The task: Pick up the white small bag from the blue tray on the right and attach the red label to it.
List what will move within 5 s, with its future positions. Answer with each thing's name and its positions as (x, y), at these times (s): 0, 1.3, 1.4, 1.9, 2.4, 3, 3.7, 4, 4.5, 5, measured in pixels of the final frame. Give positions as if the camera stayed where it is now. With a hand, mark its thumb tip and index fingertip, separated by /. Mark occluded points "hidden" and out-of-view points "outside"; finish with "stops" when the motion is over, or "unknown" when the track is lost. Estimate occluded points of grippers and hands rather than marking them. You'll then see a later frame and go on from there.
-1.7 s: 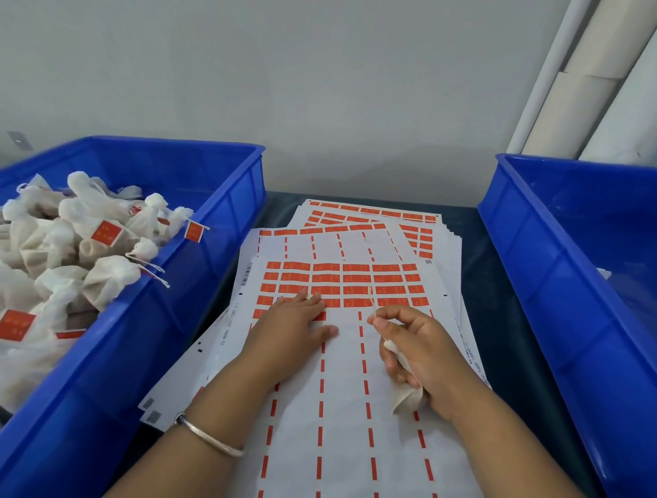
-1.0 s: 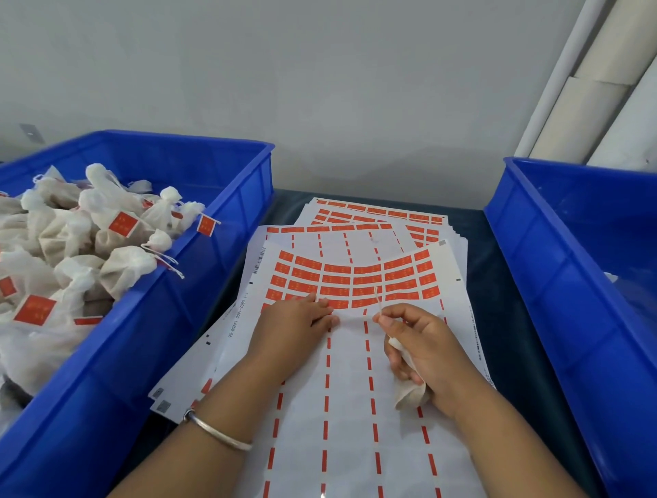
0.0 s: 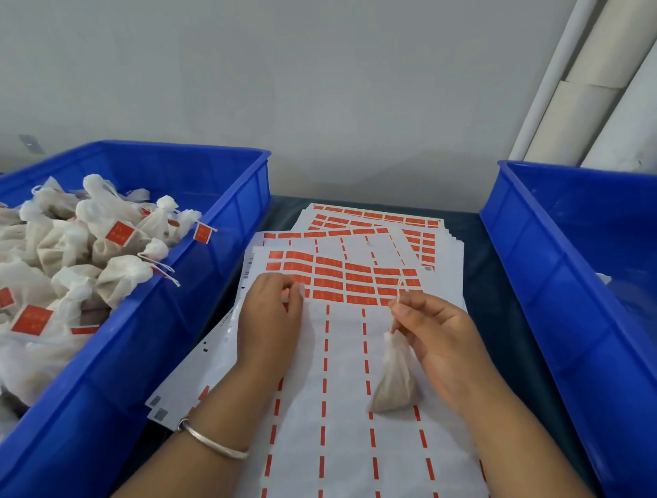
small white drawstring bag: (394, 382) (392, 375) (393, 376) (395, 373) (397, 375) (397, 376) (390, 365) (390, 365) (387, 366) (383, 361)
red sticker label: (286, 300) (409, 295) (411, 299) (424, 306) (430, 307) (426, 304) (400, 295) (403, 298) (405, 301) (401, 290)
left hand: (303, 283)/(298, 281) (397, 282)/(401, 294) (397, 283)/(400, 295) (411, 287)/(422, 291) (431, 306)/(433, 305) (429, 304)/(429, 308) (407, 290)/(412, 292) (408, 295)/(416, 289) (403, 297)/(405, 292) (398, 282)/(401, 283)
right hand: (398, 312)/(388, 291) (422, 283)/(422, 279) (423, 283)/(424, 277) (430, 283)/(427, 280) (435, 283)/(432, 274) (431, 285)/(427, 278) (412, 298)/(411, 272) (413, 301)/(413, 273) (403, 297)/(417, 280) (417, 298)/(408, 288)

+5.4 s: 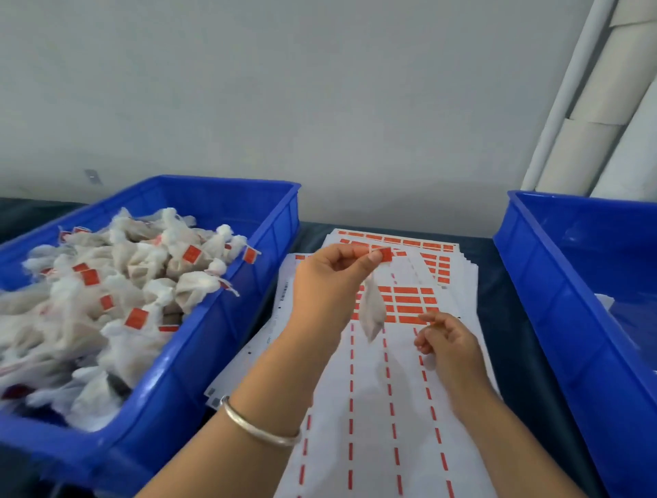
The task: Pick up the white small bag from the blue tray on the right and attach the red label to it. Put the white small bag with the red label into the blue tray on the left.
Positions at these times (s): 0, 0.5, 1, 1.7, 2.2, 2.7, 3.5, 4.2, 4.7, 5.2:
small white drawstring bag: (372, 311) (244, 188) (213, 227) stops
small white drawstring bag: hidden hidden hidden hidden (646, 336) (656, 349) (434, 360) (398, 336) (414, 345) (418, 375)
red sticker label: (383, 254) (222, 110) hidden hidden hidden hidden hidden hidden hidden hidden
left hand: (380, 247)/(375, 250) (217, 112)/(211, 120) (200, 190)/(204, 188) (421, 367)/(422, 355) (427, 383)/(418, 364) (429, 384)/(419, 363) (459, 307)/(450, 290) (422, 324)/(423, 323) (388, 299)/(403, 300) (375, 294)/(384, 290)
right hand: (425, 321)/(417, 315) (419, 326)/(411, 328) (410, 331)/(402, 331) (640, 319)/(586, 317) (625, 392)/(614, 380) outside (440, 287)/(430, 286) (399, 323)/(397, 302) (409, 328)/(412, 329) (395, 318)/(391, 333)

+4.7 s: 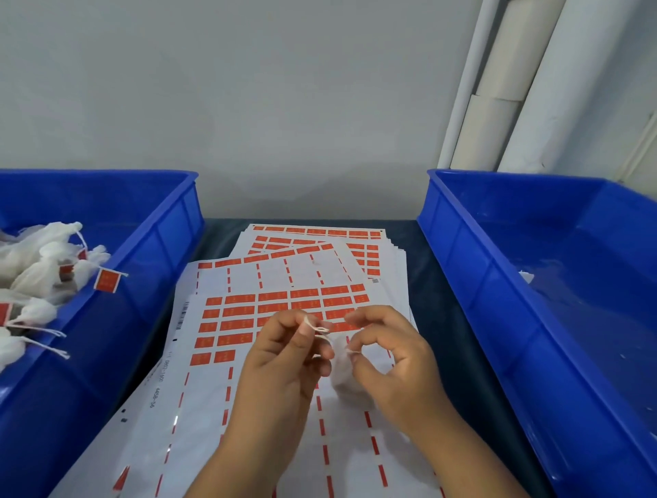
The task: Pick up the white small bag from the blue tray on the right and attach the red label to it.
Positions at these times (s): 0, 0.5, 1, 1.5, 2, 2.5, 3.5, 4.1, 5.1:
small white drawstring bag: (347, 375) (355, 416) (351, 421) (386, 346) (348, 367) (347, 372) (346, 380) (359, 382) (371, 404)
left hand: (309, 319)/(328, 319) (292, 314)/(303, 309) (279, 308)/(289, 300) (319, 331)/(332, 341) (355, 351)/(358, 354) (342, 341)/(347, 344) (319, 330)/(327, 336) (355, 351)/(352, 339) (303, 325)/(301, 317)
right hand: (340, 349)/(342, 352) (320, 343)/(316, 366) (309, 399)/(314, 409) (384, 309)/(365, 301) (330, 359)/(322, 360) (322, 366)/(316, 364) (332, 350)/(320, 345) (343, 331)/(336, 325) (336, 338)/(317, 330)

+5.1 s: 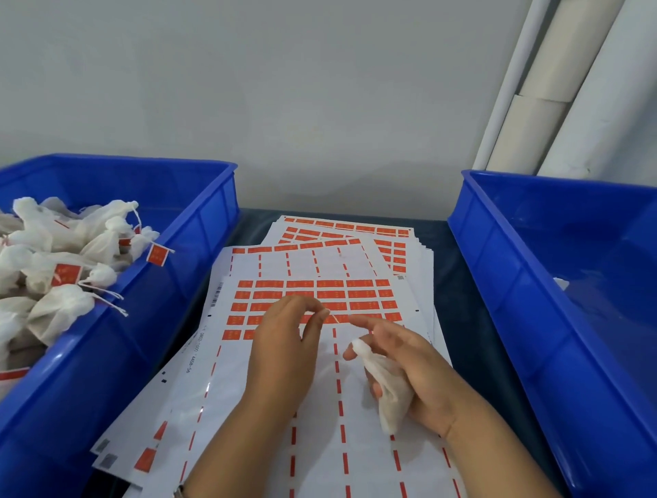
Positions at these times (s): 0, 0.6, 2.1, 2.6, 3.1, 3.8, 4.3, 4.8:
small white drawstring bag: (390, 390) (390, 404) (365, 432) (367, 430) (367, 428) (367, 427) (366, 424) (363, 423)
red sticker label: (240, 335) (240, 335) hidden hidden hidden (234, 340) (186, 309) (337, 290)
left hand: (328, 311)/(327, 303) (356, 330)/(360, 318) (265, 343)/(253, 319) (259, 339)/(252, 333) (255, 330)/(247, 337) (255, 328)/(248, 325) (175, 304)/(182, 305) (320, 277)/(327, 281)
right hand: (361, 323)/(342, 316) (375, 342)/(355, 339) (361, 354)/(353, 353) (360, 359)/(352, 352) (359, 358)/(350, 350) (360, 357)/(352, 351) (372, 341)/(364, 327) (373, 325)/(368, 321)

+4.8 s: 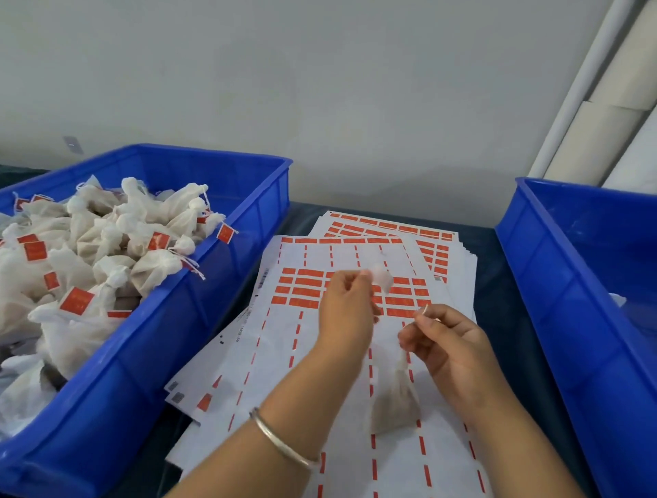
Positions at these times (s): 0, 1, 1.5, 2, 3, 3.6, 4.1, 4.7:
small white drawstring bag: (395, 401) (401, 399) (400, 394) (398, 392) (398, 394) (395, 390) (396, 387) (356, 249)
red sticker label: (381, 278) (419, 316) (421, 319) (430, 328) (428, 325) (419, 319) (406, 307) (360, 167)
left hand: (365, 266)/(371, 271) (404, 306)/(415, 320) (405, 303)/(415, 317) (416, 302)/(424, 308) (436, 325)/(430, 308) (417, 306)/(420, 310) (400, 300)/(404, 302) (345, 146)/(350, 155)
right hand: (412, 315)/(408, 310) (429, 306)/(428, 311) (430, 307)/(428, 313) (439, 307)/(433, 304) (427, 311)/(429, 300) (419, 311)/(433, 294) (433, 315)/(429, 306) (428, 325)/(421, 318)

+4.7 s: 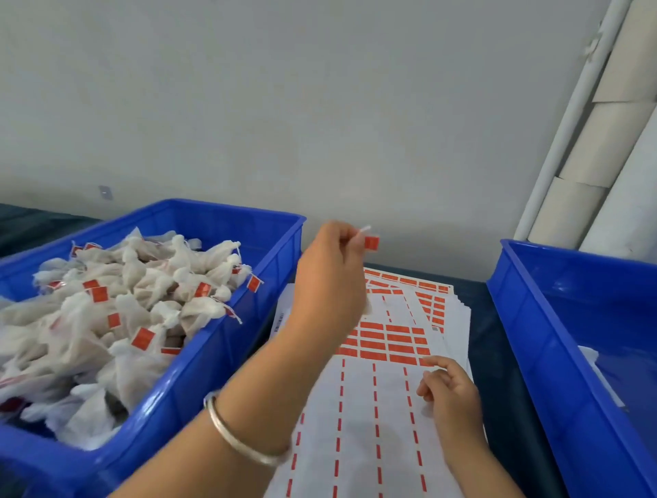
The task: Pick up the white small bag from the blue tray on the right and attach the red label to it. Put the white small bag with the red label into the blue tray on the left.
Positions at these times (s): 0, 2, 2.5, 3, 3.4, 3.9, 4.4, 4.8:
small white drawstring bag: hidden hidden hidden (586, 318) (388, 367) (397, 376) (382, 402) (391, 407)
left hand: (360, 228)/(363, 233) (394, 432)/(376, 400) (388, 430)/(375, 402) (394, 418)/(378, 368) (396, 340)/(394, 322) (377, 352)/(388, 359) (371, 351)/(374, 352) (363, 342)/(365, 344)
right hand: (427, 371)/(420, 364) outside unknown

